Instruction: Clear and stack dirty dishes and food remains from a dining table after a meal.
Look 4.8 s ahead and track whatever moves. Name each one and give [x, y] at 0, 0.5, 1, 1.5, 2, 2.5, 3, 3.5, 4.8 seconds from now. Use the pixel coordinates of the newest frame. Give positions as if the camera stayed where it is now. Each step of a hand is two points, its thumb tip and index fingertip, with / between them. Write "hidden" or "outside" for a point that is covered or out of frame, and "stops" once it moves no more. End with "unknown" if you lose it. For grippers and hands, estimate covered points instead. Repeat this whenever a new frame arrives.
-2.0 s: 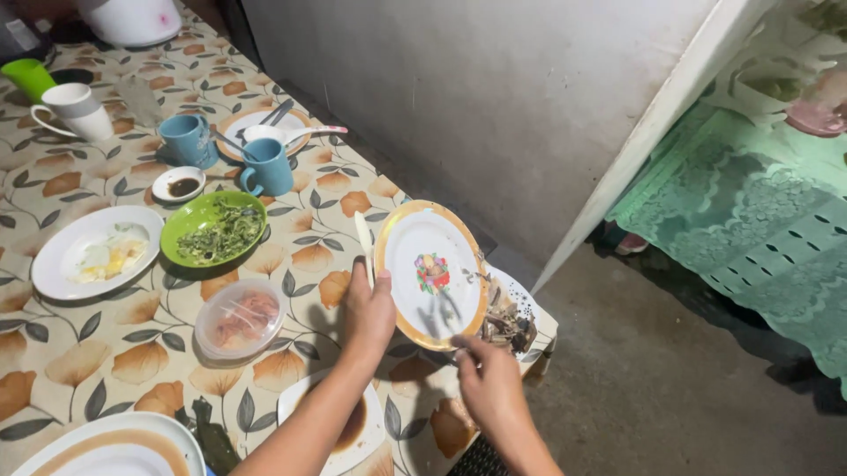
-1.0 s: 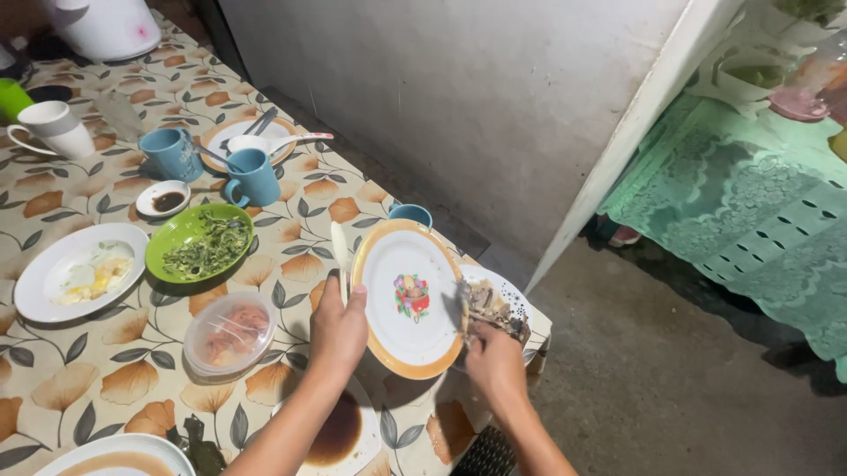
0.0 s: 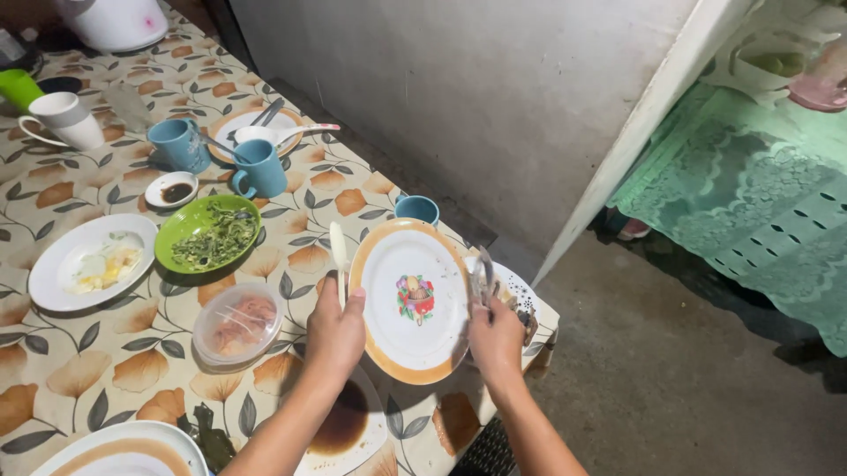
orange-rimmed plate with fruit print: [410, 300] [408, 304] [411, 299] [413, 304] [414, 284] [418, 270] [421, 251] [213, 334] outside
cream plastic spoon: [340, 260] [335, 267] [339, 265] [337, 262] [336, 247] [341, 235] [341, 224] [58, 364] outside
metal spoon and fork bunch: [482, 286] [482, 291] [434, 297] [477, 305] [491, 331] [477, 328] [445, 334] [393, 325] [154, 380]
left hand: [357, 290]/[350, 279] [352, 295]/[344, 282] [357, 297]/[349, 282] [355, 291]/[348, 288] [356, 277]/[350, 270] [362, 265]/[356, 255] [364, 249]/[356, 243] [131, 350]/[124, 335] outside
right hand: [483, 309]/[480, 301] [476, 312]/[467, 309] [445, 324]/[443, 307] [474, 324]/[470, 309] [499, 360]/[497, 345] [493, 354]/[485, 337] [465, 361]/[458, 341] [396, 343]/[396, 338] [186, 395]/[194, 384]

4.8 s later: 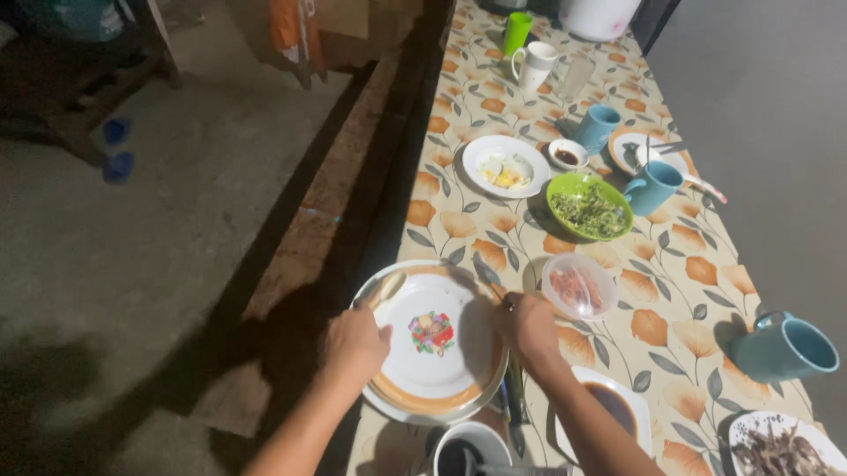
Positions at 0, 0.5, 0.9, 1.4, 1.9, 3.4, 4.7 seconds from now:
orange-rimmed plate with fruit print: [430, 337] [411, 310] stops
cream plastic spoon: [380, 297] [389, 304] [397, 309] [408, 316] stops
metal spoon and fork bunch: [495, 287] [418, 334] [411, 329] [415, 313] stops
white mug: [536, 66] [536, 66] [536, 66] [536, 66] [536, 66] [536, 66] [492, 59]
right hand: [497, 313]/[501, 310] [425, 360]/[422, 347] [422, 354]/[418, 353] [428, 308]/[426, 303] [186, 227]/[206, 226] [385, 14]/[388, 29] [499, 56]/[503, 65]

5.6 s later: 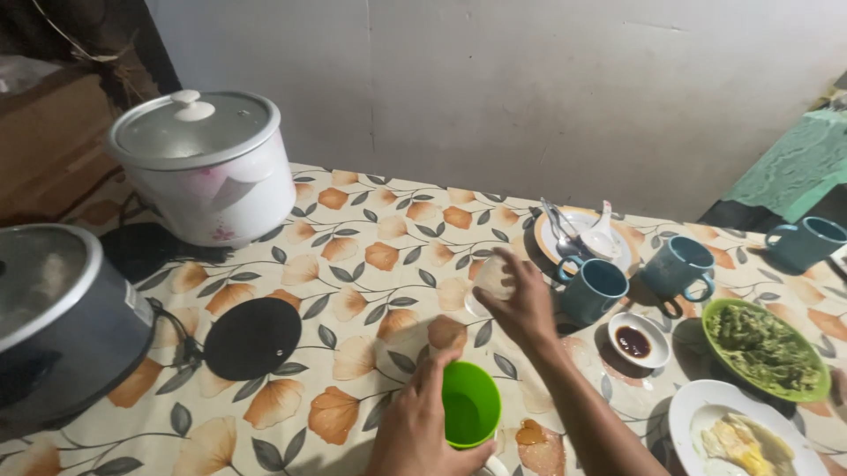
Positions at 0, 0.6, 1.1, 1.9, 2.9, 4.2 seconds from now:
green plastic cup: [466, 407] [458, 408] [445, 422] [500, 422] outside outside
white mug: [476, 454] hidden hidden [508, 452] outside outside
clear drinking glass: [491, 284] [462, 402] hidden hidden hidden hidden
blue mug: [592, 291] [592, 291] [592, 291] [679, 437] outside outside
left hand: [493, 440]/[455, 349] [462, 426]/[431, 367] [441, 426]/[429, 381] [520, 465]/[508, 369] outside outside
right hand: [476, 292]/[498, 249] [445, 436]/[473, 363] [542, 313]/[536, 293] outside outside outside

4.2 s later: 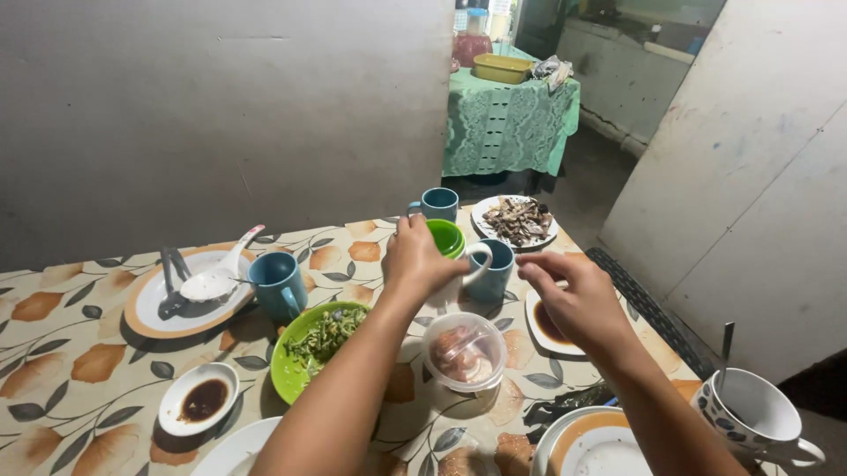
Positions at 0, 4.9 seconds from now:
green plastic cup: [442, 241] [423, 276]
white mug: [451, 268] [425, 297]
left hand: [467, 270]/[420, 225] outside
right hand: [520, 273]/[514, 268] outside/[446, 466]

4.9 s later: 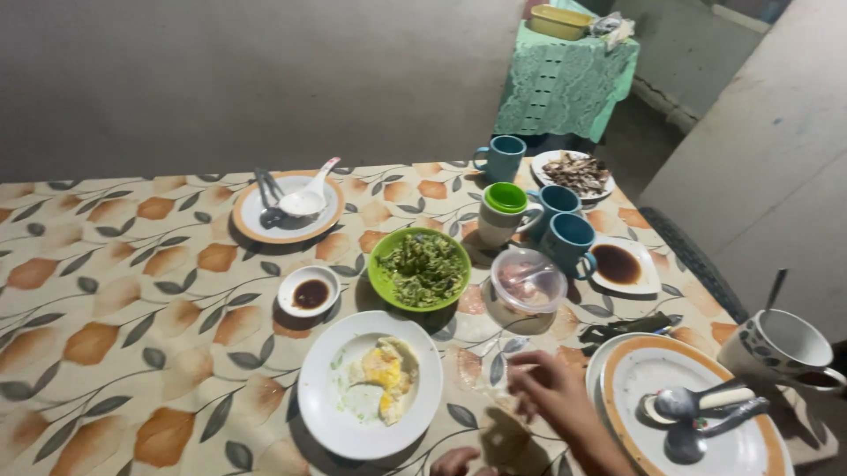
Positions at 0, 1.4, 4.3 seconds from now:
white plate with fried egg: [371, 385] [261, 442] [48, 381]
green bowl of vegetables: [420, 268] [397, 303] [166, 398]
orange-rimmed white plate: [287, 206] [287, 206] [249, 303]
left hand: [494, 467]/[476, 447] outside [31, 412]/outside
right hand: [518, 372]/[515, 362] [430, 335]/[425, 316] [310, 355]/[332, 316]

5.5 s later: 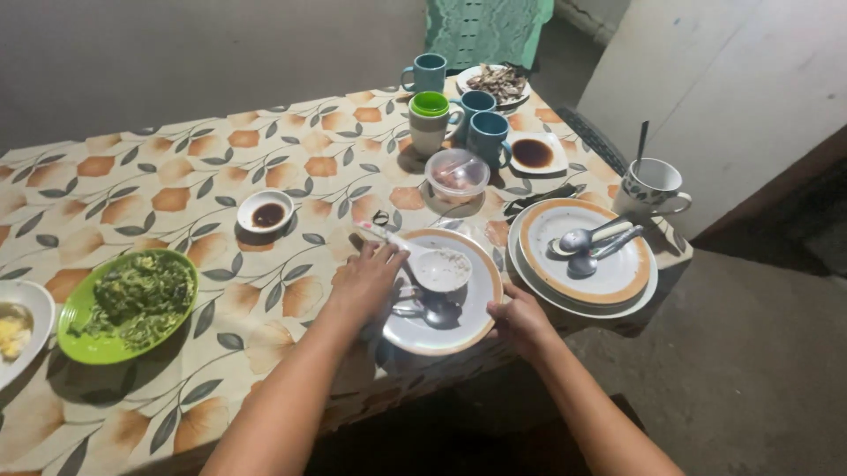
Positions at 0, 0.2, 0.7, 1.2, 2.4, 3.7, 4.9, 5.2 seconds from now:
cream plastic spoon: [596, 234] [596, 234] [596, 234] [584, 254] [511, 300] [566, 270] stops
metal spoon and fork bunch: [594, 250] [594, 250] [594, 250] [588, 264] [518, 297] [571, 274] stops
orange-rimmed white plate: [434, 292] [441, 304] [452, 306] [452, 306] [452, 306] [436, 301] [585, 248] [578, 249]
white rice ladle with pink handle tip: [423, 260] [431, 275] [433, 282] [412, 282] [410, 305] [536, 269] stops
pair of metal spoons: [417, 308] [417, 308] [417, 308] [417, 308] [408, 323] [552, 275] stops
left hand: [397, 285]/[406, 252] [408, 280]/[419, 246] [408, 283]/[405, 266] [401, 303]/[388, 286] [404, 319]/[394, 309] [376, 301]/[347, 283] [533, 242]/[506, 232] [525, 241]/[484, 226]
right hand: [491, 303]/[485, 286] [497, 311]/[491, 299] [528, 286]/[527, 285] [608, 268]/[593, 232] [498, 311]/[501, 320] [485, 298]/[486, 287] [624, 255]/[627, 244] [617, 252]/[627, 245]

